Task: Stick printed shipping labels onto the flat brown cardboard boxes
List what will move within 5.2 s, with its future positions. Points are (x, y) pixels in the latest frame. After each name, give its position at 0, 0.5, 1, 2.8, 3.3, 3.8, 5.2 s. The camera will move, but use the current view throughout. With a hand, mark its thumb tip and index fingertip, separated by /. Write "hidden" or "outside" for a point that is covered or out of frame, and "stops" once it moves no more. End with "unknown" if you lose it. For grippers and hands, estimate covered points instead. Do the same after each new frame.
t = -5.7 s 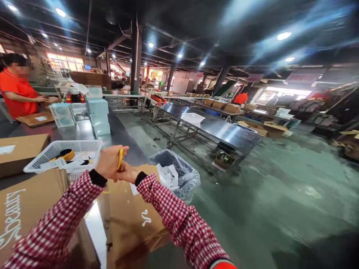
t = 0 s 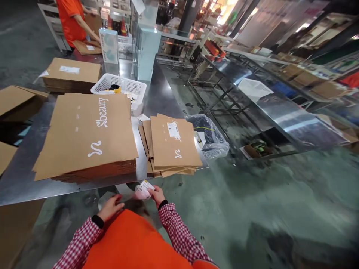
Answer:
strip of shipping labels on backing paper: (142, 191) (91, 201) (92, 181) hidden (29, 157) (42, 176) hidden
flat brown cardboard box: (90, 133) (90, 133) (90, 133) (174, 142) (138, 131) (138, 131) hidden
white printed shipping label: hidden hidden (86, 92) (171, 129) (153, 123) (153, 123) hidden
left hand: (126, 203)/(125, 198) (98, 202)/(107, 196) (65, 187)/(71, 173) unknown
right hand: (147, 189)/(150, 191) (97, 206)/(91, 203) (109, 95)/(112, 88) (206, 135)/(204, 137) (57, 168)/(62, 166) (51, 162)/(53, 164) unknown

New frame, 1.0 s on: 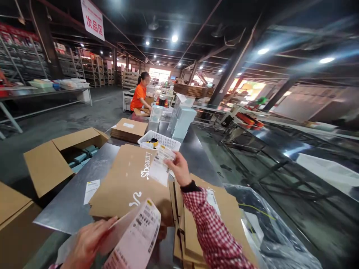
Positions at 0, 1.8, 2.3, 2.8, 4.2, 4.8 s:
strip of shipping labels on backing paper: (132, 239) hidden (109, 196) (110, 217) hidden (125, 209)
flat brown cardboard box: (134, 183) (213, 222) (195, 209) (195, 209) hidden hidden
flat brown cardboard box: hidden (135, 175) (135, 175) (135, 175) hidden (200, 202)
white printed shipping label: (161, 166) (209, 201) (199, 198) (199, 198) hidden hidden
right hand: (164, 162)/(167, 156) (261, 228)/(258, 230) (120, 213)/(117, 211) (120, 207)/(120, 209) unknown

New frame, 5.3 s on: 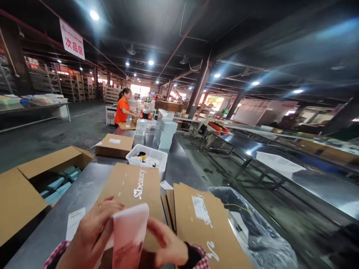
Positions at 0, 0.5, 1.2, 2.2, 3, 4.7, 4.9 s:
strip of shipping labels on backing paper: (129, 233) (114, 250) (112, 242) (115, 248) (125, 252) (108, 259) (110, 260)
flat brown cardboard box: (134, 193) (134, 193) (134, 193) (133, 205) hidden (204, 218) (204, 218)
white printed shipping label: hidden (115, 235) (127, 210) (137, 182) hidden (205, 211) (205, 211)
left hand: (116, 218)/(124, 210) (113, 240)/(111, 222) (109, 225)/(112, 229) (93, 238)/(96, 235) (108, 242)/(113, 241) (110, 237)/(114, 233) (105, 237)/(109, 233)
right hand: (162, 246)/(146, 218) (117, 250)/(115, 246) (137, 191)/(136, 196) (152, 175)/(155, 173) unknown

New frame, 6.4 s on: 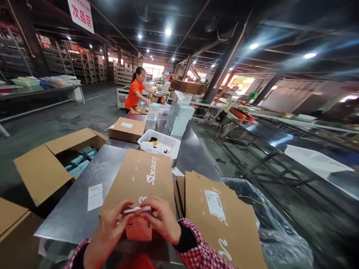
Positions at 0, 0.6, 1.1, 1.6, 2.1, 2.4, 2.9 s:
strip of shipping labels on backing paper: (138, 223) (128, 220) (127, 226) (123, 227) (136, 218) (131, 212) (129, 228)
flat brown cardboard box: (143, 183) (143, 183) (143, 183) (166, 194) (198, 210) (223, 222) (223, 222)
white printed shipping label: (139, 221) (151, 162) (146, 168) (166, 178) (194, 192) (216, 203) (216, 203)
left hand: (131, 217)/(133, 205) (119, 213)/(119, 217) (121, 211)/(126, 207) (114, 213)/(116, 212) (128, 203)/(133, 204) (118, 190)/(119, 190) (128, 211)/(126, 200)
right hand: (140, 214)/(139, 209) (153, 159)/(156, 157) (140, 170)/(144, 158) unknown

